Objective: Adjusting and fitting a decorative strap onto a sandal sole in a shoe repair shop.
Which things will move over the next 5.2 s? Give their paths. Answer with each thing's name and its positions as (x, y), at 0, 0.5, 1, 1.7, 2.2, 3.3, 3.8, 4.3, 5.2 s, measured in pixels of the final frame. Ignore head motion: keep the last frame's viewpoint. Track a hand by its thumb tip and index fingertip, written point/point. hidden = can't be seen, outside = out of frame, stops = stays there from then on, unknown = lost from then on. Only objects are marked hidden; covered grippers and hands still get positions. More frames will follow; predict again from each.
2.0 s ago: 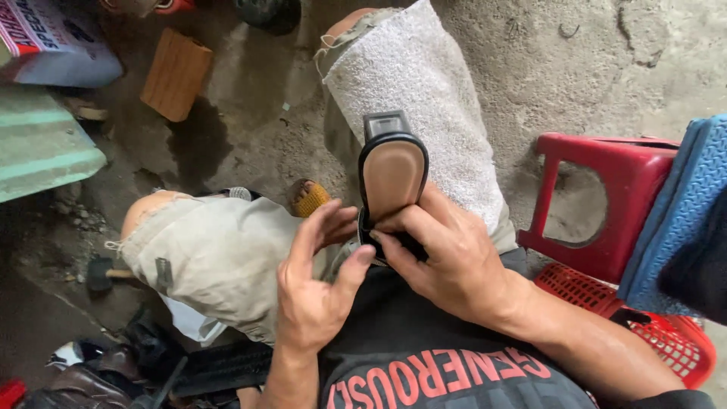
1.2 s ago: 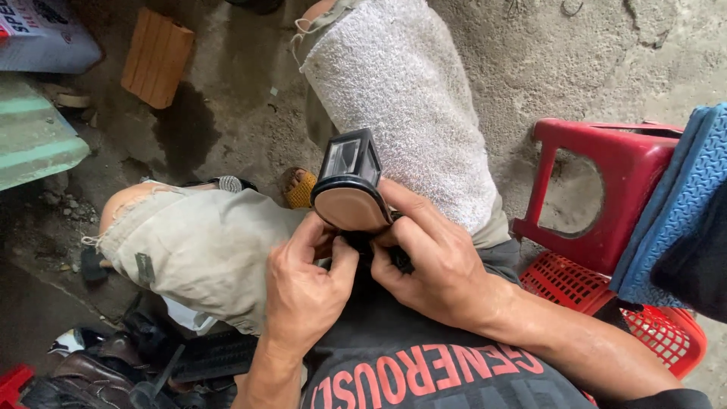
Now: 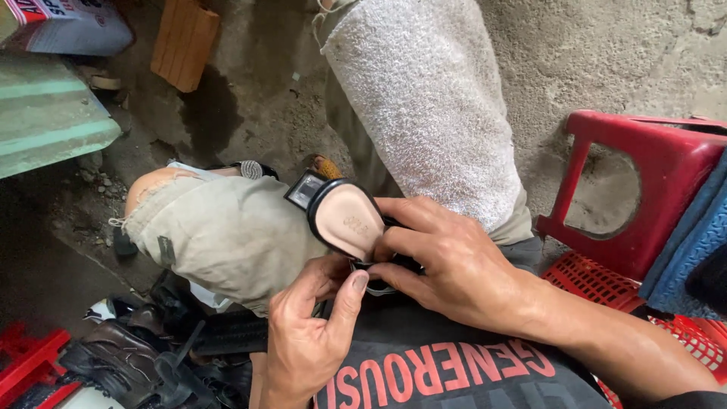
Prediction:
black heeled sandal with rhinestone strap: (358, 236) (370, 232) (380, 217) (375, 195) (375, 204) (376, 208) (397, 198) (447, 159) (459, 156)
left hand: (359, 278)/(355, 267) (359, 270)/(356, 253) (346, 266)/(345, 236) (338, 284)/(316, 250) (354, 294)/(331, 260) (344, 245)/(328, 227) (157, 283)/(169, 283) (168, 250)/(161, 251) (395, 224)/(391, 213)
right hand: (371, 270)/(379, 256) (380, 259)/(386, 249) (367, 244)/(383, 241) (356, 238)/(368, 239) (359, 251)/(378, 262) (364, 246)/(387, 251) (378, 243)/(398, 248) (417, 200)/(433, 206) (429, 190)/(440, 196)

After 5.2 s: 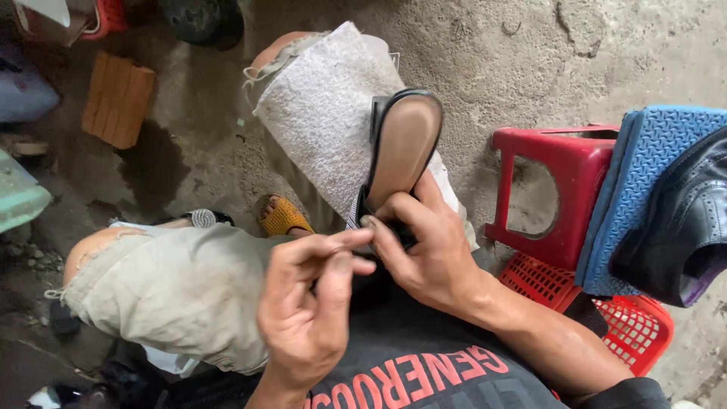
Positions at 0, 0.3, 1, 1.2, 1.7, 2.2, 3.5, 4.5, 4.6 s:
black heeled sandal with rhinestone strap: (394, 187) (392, 180) (293, 240) (294, 267) (306, 246) (328, 239) (317, 230) (307, 225) (304, 225)
small metal razor blade: hidden (238, 299) (172, 319) (194, 303) (240, 301) (264, 293) (212, 285) (181, 278) (175, 280)
left hand: (343, 261)/(337, 251) (244, 313)/(230, 300) (177, 344)/(165, 325) (195, 327)/(183, 315) (240, 327)/(220, 307) (263, 318)/(242, 303) (213, 313)/(195, 296) (180, 306)/(160, 292) (176, 305)/(154, 293)
right hand: (373, 221)/(383, 225) (383, 197)/(387, 217) (346, 248)/(314, 241) (337, 334)/(370, 268) (308, 326)/(318, 272) (337, 299)/(347, 257) (379, 234)/(354, 221) (341, 242)/(314, 229) (338, 241)/(309, 230)

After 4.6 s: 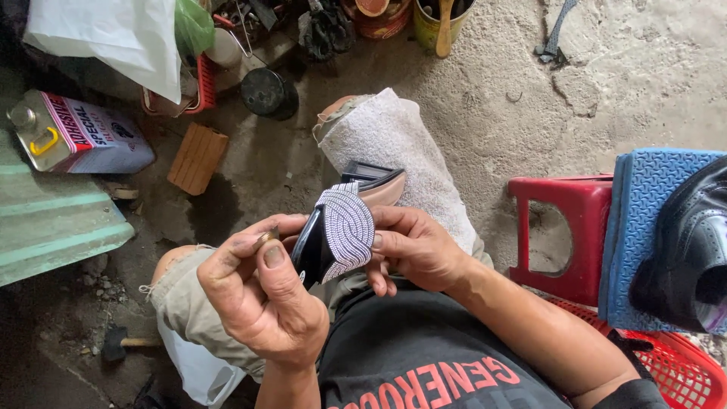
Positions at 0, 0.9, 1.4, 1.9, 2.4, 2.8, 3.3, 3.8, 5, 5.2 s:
black heeled sandal with rhinestone strap: (350, 218) (336, 220) (322, 219) (296, 234) (279, 238) (250, 250) (235, 241) (359, 260) (364, 244) (363, 241)
small metal razor blade: (270, 234) (247, 244) (209, 241) hidden hidden hidden (128, 206) (270, 172) hidden hidden
left hand: (270, 250)/(257, 242) (250, 254)/(237, 247) (215, 251)/(208, 248) (160, 310)/(165, 306) (211, 320)/(209, 311) (147, 293)/(151, 282) (129, 223)/(138, 216) (267, 176)/(272, 174) (361, 264)/(354, 262) (361, 261)/(356, 259)
right hand: (373, 241)/(350, 237) (347, 245)/(334, 233) (329, 260)/(335, 260) (284, 273)/(287, 254) (268, 269)/(256, 247) (267, 267)/(262, 247) (274, 264)/(237, 247) (383, 260)/(383, 271) (376, 255)/(386, 261) (375, 255)/(385, 260)

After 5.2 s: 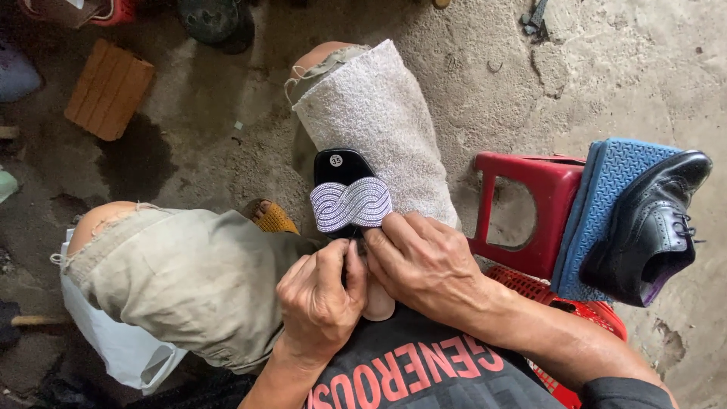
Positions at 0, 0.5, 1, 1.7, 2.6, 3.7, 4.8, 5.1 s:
left hand: (354, 246)/(346, 243) (356, 245)/(348, 243) (360, 242)/(350, 238) (362, 245)/(353, 242) (324, 273)/(322, 274) (318, 278)/(312, 273) (353, 247)/(349, 246) (357, 245)/(353, 253)
right hand: (370, 239)/(380, 244) (378, 231)/(379, 231) (374, 243)/(372, 232) (377, 239)/(376, 239) (378, 236)/(372, 229) (375, 235)/(370, 224) (371, 246)/(372, 245) (372, 246)/(373, 241)

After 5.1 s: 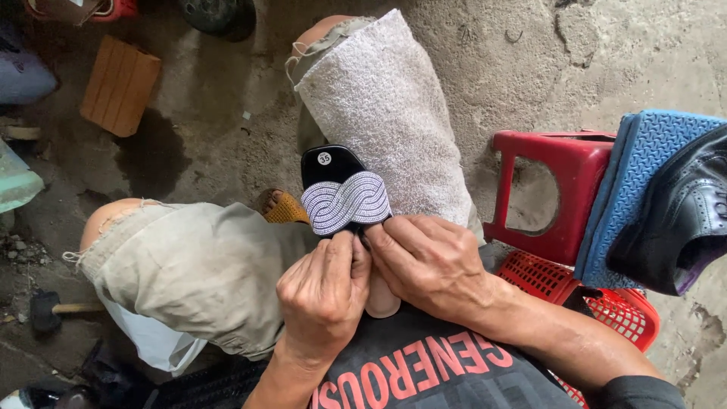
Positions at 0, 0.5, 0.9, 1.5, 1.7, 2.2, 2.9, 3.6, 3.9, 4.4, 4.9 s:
left hand: (355, 237)/(352, 245) (357, 240)/(356, 252) (342, 242)/(341, 245) (352, 253)/(345, 248) (365, 253)/(357, 245) (354, 243)/(349, 244) (365, 242)/(362, 241) stops
right hand: (370, 238)/(372, 232) (376, 235)/(374, 227) (378, 233)/(375, 219) (389, 227)/(379, 221) (392, 232)/(381, 220) (383, 242)/(382, 229) (384, 239)/(383, 233) (387, 238)/(384, 231) (385, 240)/(382, 234) (384, 237)/(383, 227) (385, 237)/(383, 226)

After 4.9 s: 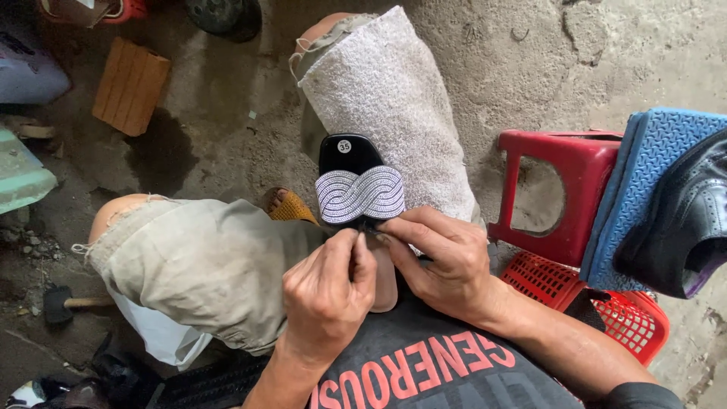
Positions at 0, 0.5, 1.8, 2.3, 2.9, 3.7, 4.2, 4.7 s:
black heeled sandal with rhinestone strap: (361, 215) (361, 215) (361, 216) (361, 217) (367, 212) (318, 251) (237, 296) (190, 298)
small metal razor blade: hidden hidden hidden hidden (325, 157) (232, 214) (186, 242) (134, 231)
left hand: (359, 238)/(357, 241) (363, 234)/(359, 235) (358, 232)/(359, 235) (356, 233)/(359, 241) (321, 165)/(323, 161) (265, 187)/(266, 183) (187, 251)/(191, 252) (136, 239)/(142, 235)
right hand: (383, 235)/(382, 224) (384, 237)/(383, 227) (391, 236)/(385, 226) (393, 236)/(388, 227) (397, 225)/(391, 217) (364, 227)/(347, 218) (290, 318)/(283, 300) outside/(204, 326)

